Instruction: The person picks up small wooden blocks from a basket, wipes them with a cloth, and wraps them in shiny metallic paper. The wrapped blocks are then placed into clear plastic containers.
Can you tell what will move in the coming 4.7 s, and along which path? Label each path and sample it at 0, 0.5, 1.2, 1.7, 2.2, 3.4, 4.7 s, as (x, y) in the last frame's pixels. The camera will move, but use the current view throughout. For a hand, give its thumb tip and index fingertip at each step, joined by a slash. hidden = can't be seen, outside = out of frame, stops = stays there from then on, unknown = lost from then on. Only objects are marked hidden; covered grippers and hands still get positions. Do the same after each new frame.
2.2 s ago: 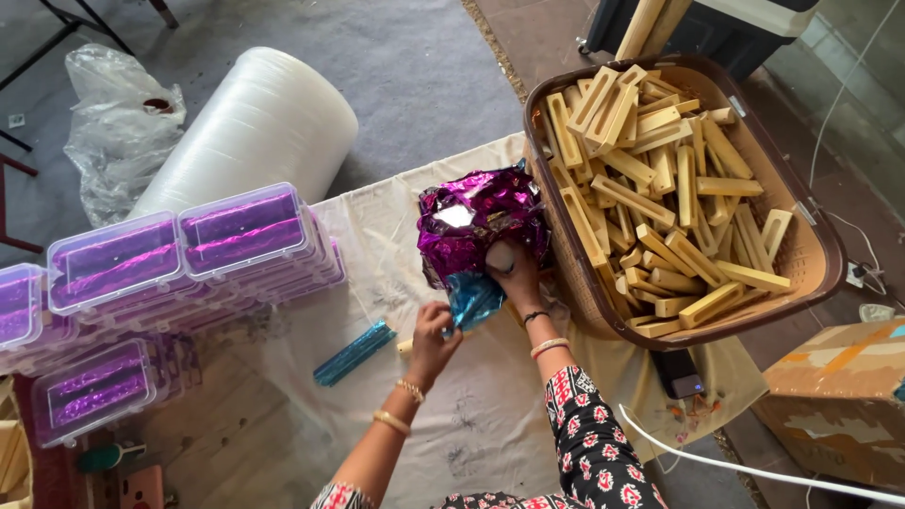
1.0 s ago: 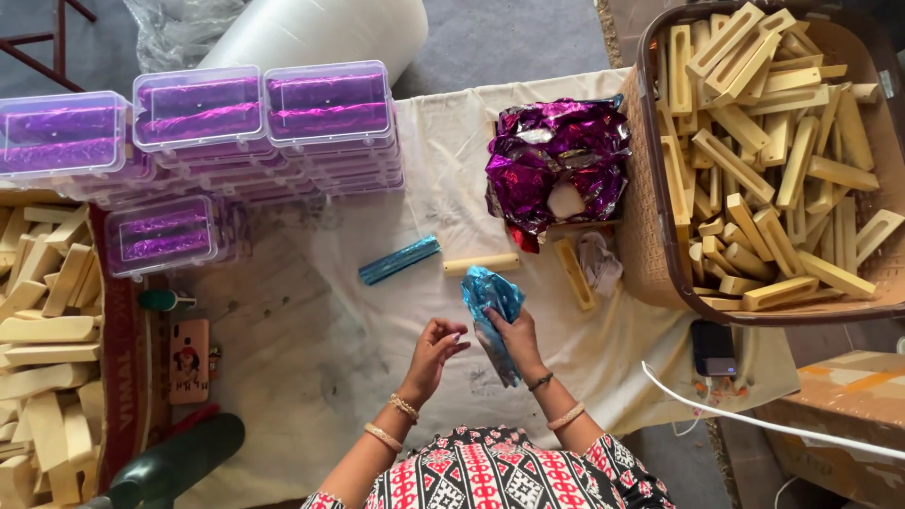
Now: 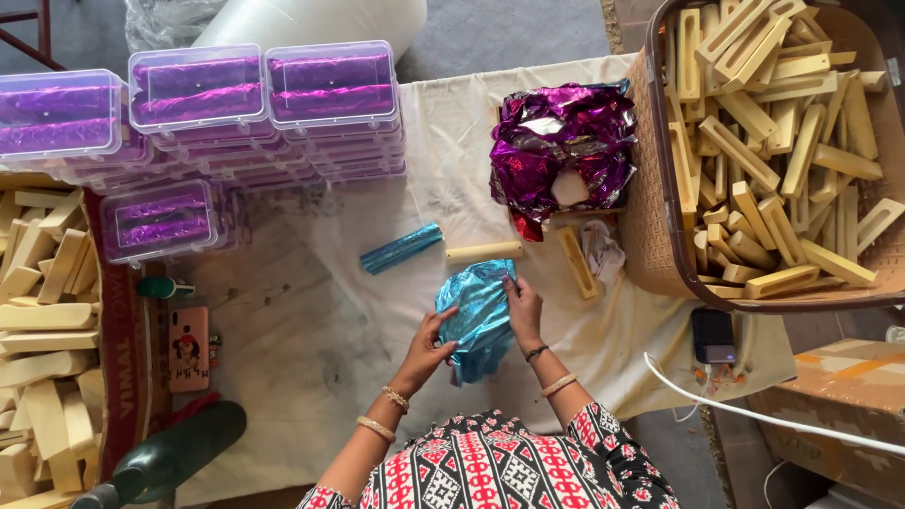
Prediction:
blue and silver metallic foil sheet: (475, 317) (436, 315) (482, 322) (485, 329) (488, 327) (475, 303) (473, 297)
small wooden block: (482, 252) (482, 252) (482, 252) (482, 252) (477, 254) (468, 288) (475, 285)
left hand: (457, 345)/(460, 310) (461, 344)/(476, 316) (472, 348)/(480, 312) (466, 364)/(476, 304) (468, 364)/(476, 303) (452, 324)/(452, 267) (445, 299)/(445, 276)
right hand: (504, 277)/(505, 282) (473, 307)/(466, 291) (507, 278)/(510, 272) (490, 290)/(493, 280) (487, 265)/(480, 245) (484, 299)/(476, 280) (497, 297)/(498, 274)

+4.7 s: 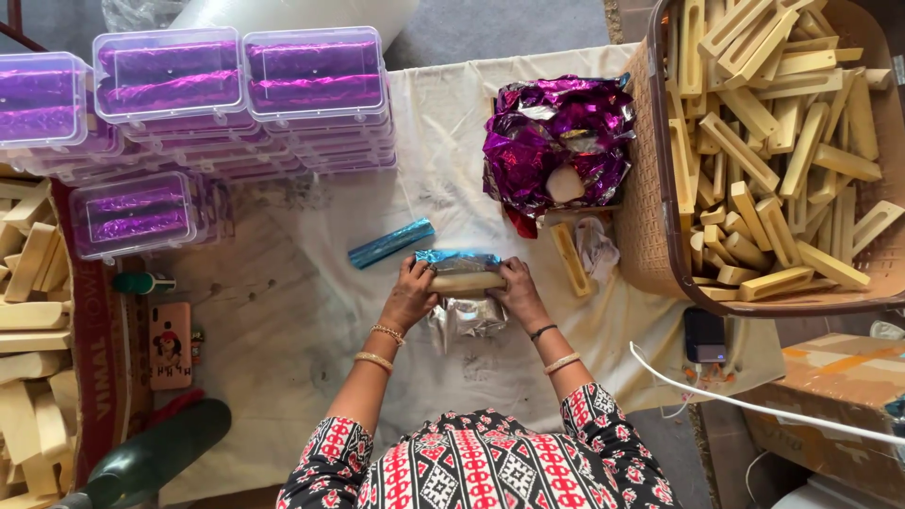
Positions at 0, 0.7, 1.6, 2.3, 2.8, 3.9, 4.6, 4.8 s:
blue and silver metallic foil sheet: (464, 293) (468, 299) (468, 307) stops
left hand: (435, 294)/(435, 271) (443, 269)/(445, 258) (447, 308)/(444, 302) (429, 293)/(417, 286) (439, 307)/(419, 294) (448, 305)/(464, 286) (453, 301)/(463, 285) (453, 297)/(463, 279)
right hand: (488, 292)/(489, 269) (489, 291)/(496, 266) (500, 296)/(493, 293) (503, 291)/(493, 290) (503, 291)/(493, 290) (498, 308)/(495, 299) (491, 298)/(487, 280) (492, 295)/(487, 274)

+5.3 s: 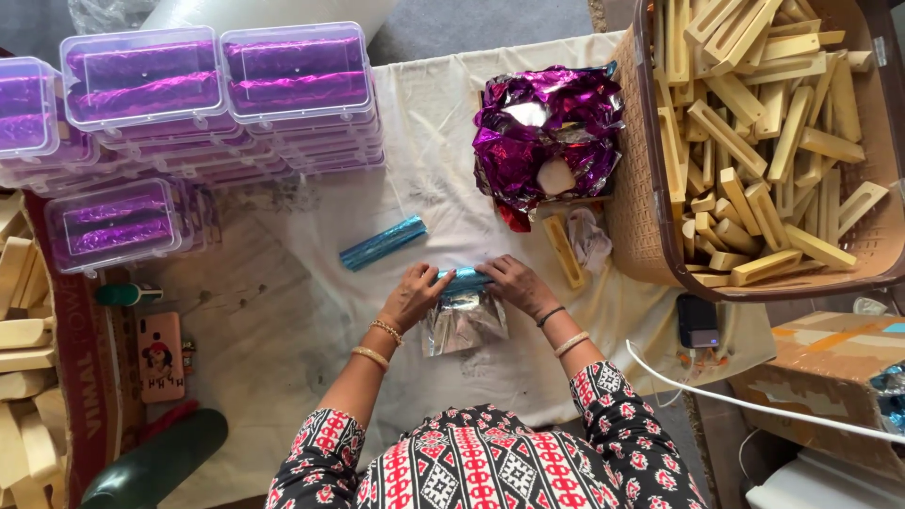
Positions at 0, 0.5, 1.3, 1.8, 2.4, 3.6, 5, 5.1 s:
blue and silver metallic foil sheet: (465, 303) (460, 301) (459, 300) (459, 298) (459, 299) (459, 285) (467, 295) (468, 297)
left hand: (434, 291)/(454, 269) (425, 294)/(448, 268) (420, 289)/(444, 272) (428, 295)/(444, 272) (431, 291)/(444, 270) (448, 246)/(446, 243) (438, 291)/(459, 270) (439, 301)/(458, 285)
right hand: (488, 287)/(478, 266) (494, 288)/(476, 266) (497, 290)/(480, 270) (478, 342)/(476, 330) (484, 320)/(484, 313) (477, 291)/(479, 274) (482, 298)/(493, 273) (484, 296)/(501, 270)

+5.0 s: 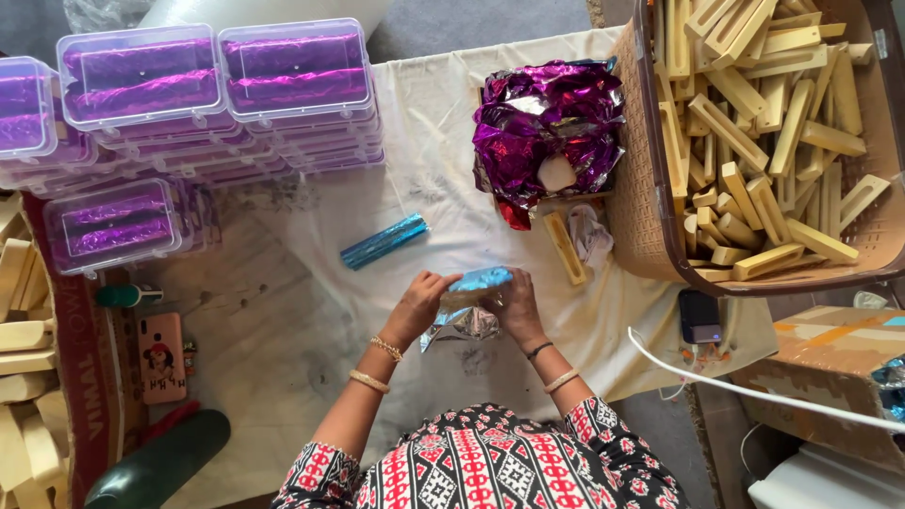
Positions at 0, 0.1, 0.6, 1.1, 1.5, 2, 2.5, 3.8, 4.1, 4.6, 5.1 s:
left hand: (439, 294)/(460, 272) (441, 304)/(460, 287) (439, 322)/(448, 307) (439, 324)/(448, 303) (438, 322)/(449, 301) (436, 308)/(445, 295) (438, 299)/(445, 289) stops
right hand: (484, 300)/(494, 274) (486, 297)/(502, 271) (501, 311)/(489, 297) (471, 301)/(466, 280) (472, 293)/(466, 277) (481, 296)/(467, 276) (483, 295)/(465, 274) (489, 293)/(491, 286) (488, 296)/(481, 286) (489, 290)/(481, 283) (486, 307)/(477, 295)

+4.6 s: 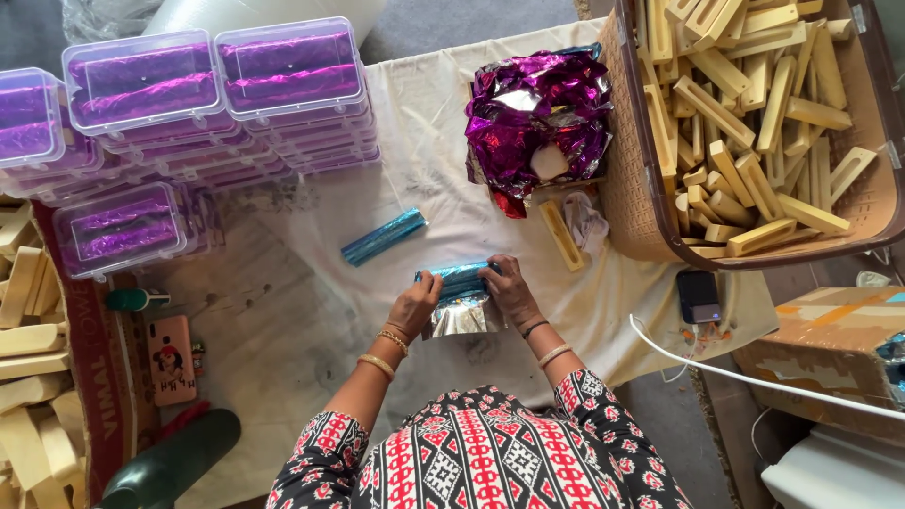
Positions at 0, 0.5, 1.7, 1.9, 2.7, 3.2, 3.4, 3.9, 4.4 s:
left hand: (428, 292)/(435, 276) (434, 291)/(440, 278) (432, 282)/(444, 271) (431, 284)/(442, 272) (432, 278)/(444, 267) stops
right hand: (489, 280)/(480, 272) (486, 297)/(477, 285) (481, 302)/(479, 281) (481, 302)/(482, 282) (473, 280)/(474, 272) (471, 280)/(465, 264) (472, 278)/(466, 262) (477, 282)/(470, 261) (487, 279)/(475, 259)

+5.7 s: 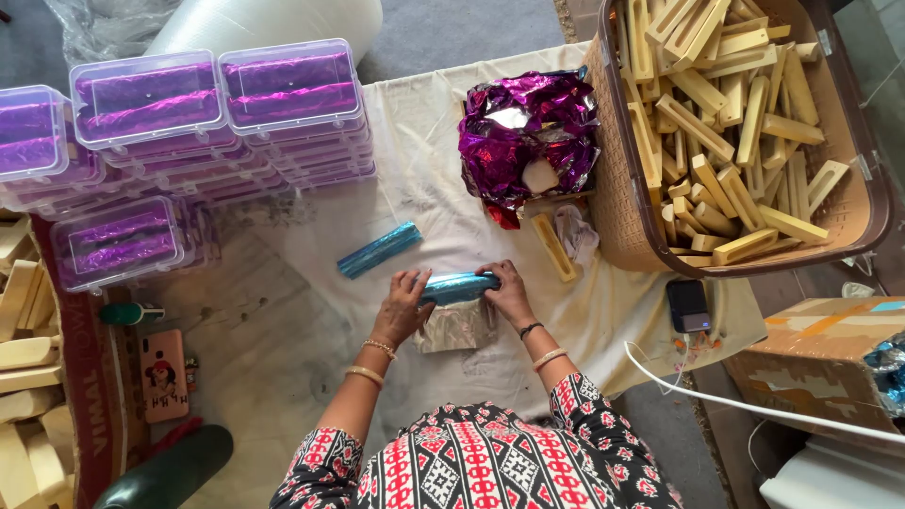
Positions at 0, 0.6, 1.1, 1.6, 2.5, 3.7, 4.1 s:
left hand: (432, 302)/(430, 268) (422, 287)/(424, 266) (422, 286)/(424, 264) (416, 286)/(413, 255) (420, 292)/(421, 287) (417, 278)/(421, 273) (416, 278)/(419, 269)
right hand: (489, 291)/(478, 272) (488, 288)/(477, 268) (484, 284)/(477, 264) (482, 289)/(487, 261) (483, 310)/(472, 291) (475, 305)/(469, 295) (473, 301)/(475, 295)

